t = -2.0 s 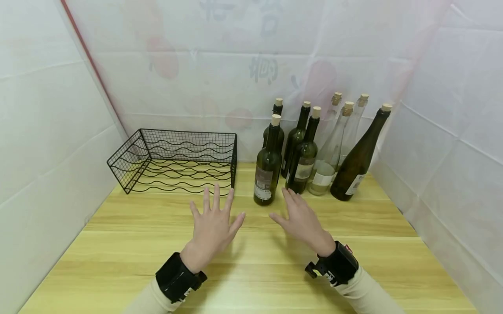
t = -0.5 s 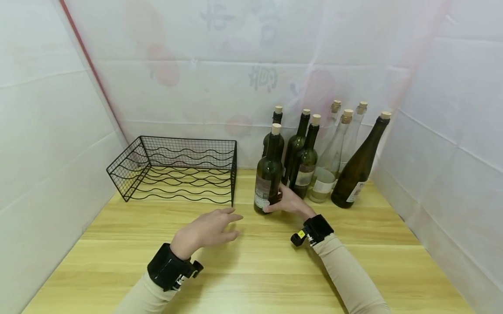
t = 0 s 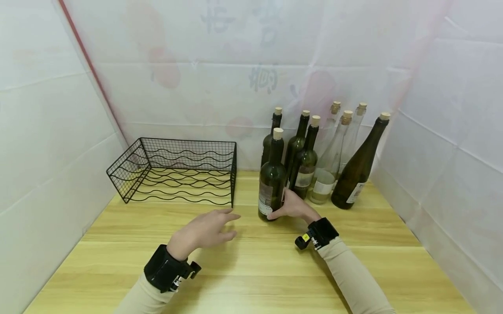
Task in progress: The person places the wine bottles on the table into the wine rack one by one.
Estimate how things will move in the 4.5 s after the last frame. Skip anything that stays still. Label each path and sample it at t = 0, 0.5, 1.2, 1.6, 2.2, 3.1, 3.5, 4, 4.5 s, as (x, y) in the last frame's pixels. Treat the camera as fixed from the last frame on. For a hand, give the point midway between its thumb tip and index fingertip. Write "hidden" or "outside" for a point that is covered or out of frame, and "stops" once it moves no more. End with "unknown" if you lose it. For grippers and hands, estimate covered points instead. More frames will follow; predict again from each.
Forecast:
dark green wine bottle with cork: (272, 181) (261, 189) (253, 208) (253, 213) (247, 219) (241, 225) (232, 224) (217, 221) (198, 216)
left hand: (240, 227) (242, 227) (239, 212) (226, 208) (218, 228) (210, 235) (199, 235) (181, 237) (164, 237)
right hand: (272, 203) (277, 214) (283, 225) (281, 224) (278, 223) (274, 226) (273, 217) (279, 210) (283, 206)

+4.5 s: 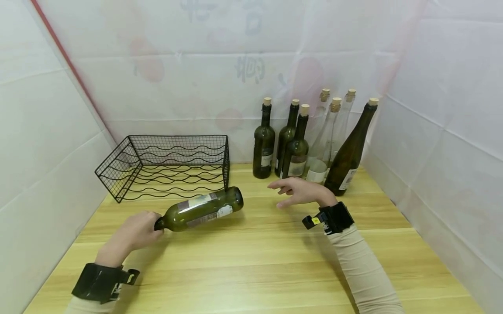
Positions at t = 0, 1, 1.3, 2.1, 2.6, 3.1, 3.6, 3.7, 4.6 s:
dark green wine bottle with cork: (192, 212) (171, 208) (170, 203) (166, 193) (160, 188) (157, 185) (155, 184) (154, 183) (142, 179)
left hand: (159, 235) (137, 234) (137, 229) (136, 220) (134, 216) (135, 212) (133, 211) (133, 211) (124, 207)

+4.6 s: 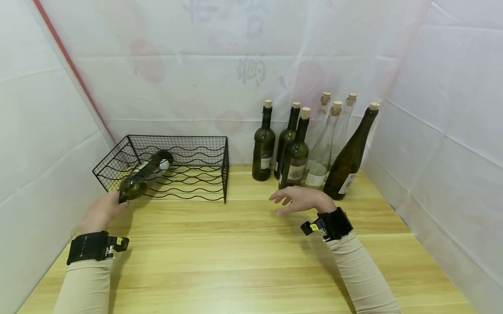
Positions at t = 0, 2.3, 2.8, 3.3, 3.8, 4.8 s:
dark green wine bottle with cork: (141, 180) hidden (130, 183) stops

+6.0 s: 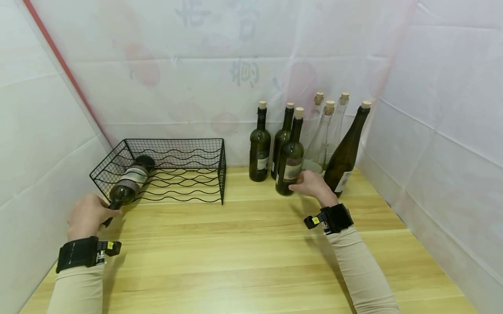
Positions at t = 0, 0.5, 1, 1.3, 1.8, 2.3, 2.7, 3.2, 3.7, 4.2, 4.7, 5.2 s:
dark green wine bottle with cork: (290, 158) (290, 158) (290, 158) (288, 157) (286, 158) (283, 160) (283, 163) (282, 165) (272, 170) (260, 187) (253, 202) (244, 211)
left hand: (112, 218) (110, 217) (107, 214) (115, 201) (170, 197) (191, 202) (194, 205) (195, 207) (197, 208) (196, 212) (208, 217) (214, 224)
right hand: (298, 184) (298, 183) (298, 183) (296, 182) (291, 177) (284, 179) (281, 181) (281, 186) (279, 194) (286, 196) (286, 201) (278, 206)

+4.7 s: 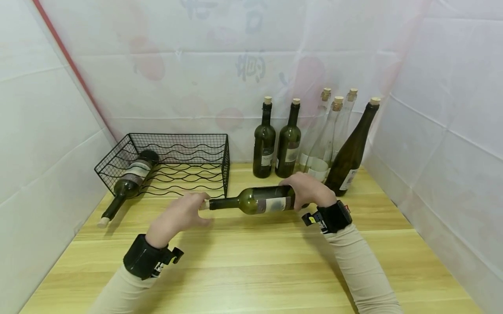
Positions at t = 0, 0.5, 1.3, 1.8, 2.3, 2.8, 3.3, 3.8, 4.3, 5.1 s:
dark green wine bottle with cork: (256, 200) (247, 209) (240, 212) (237, 213) (233, 214) (218, 216) (193, 211) (178, 212) (170, 201) (170, 187)
left hand: (211, 213) (217, 221) (211, 228) (204, 228) (200, 228) (178, 230) (153, 233) (136, 235) (131, 227) (135, 216)
right hand: (289, 199) (282, 204) (275, 209) (272, 210) (266, 213) (269, 208) (276, 200) stops

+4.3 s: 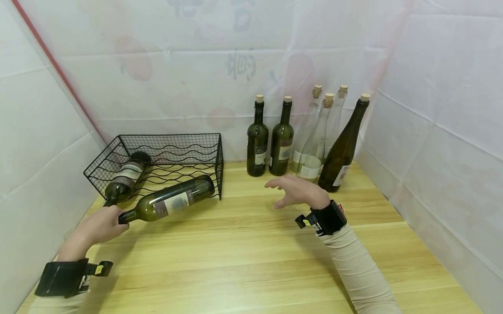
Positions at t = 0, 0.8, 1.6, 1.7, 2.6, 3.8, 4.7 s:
dark green wine bottle with cork: (163, 203) (163, 189) (162, 184) (161, 183) (159, 182) (155, 180) (152, 180)
left hand: (124, 231) (128, 220) (130, 217) (131, 216) (142, 210) (138, 212) (136, 213)

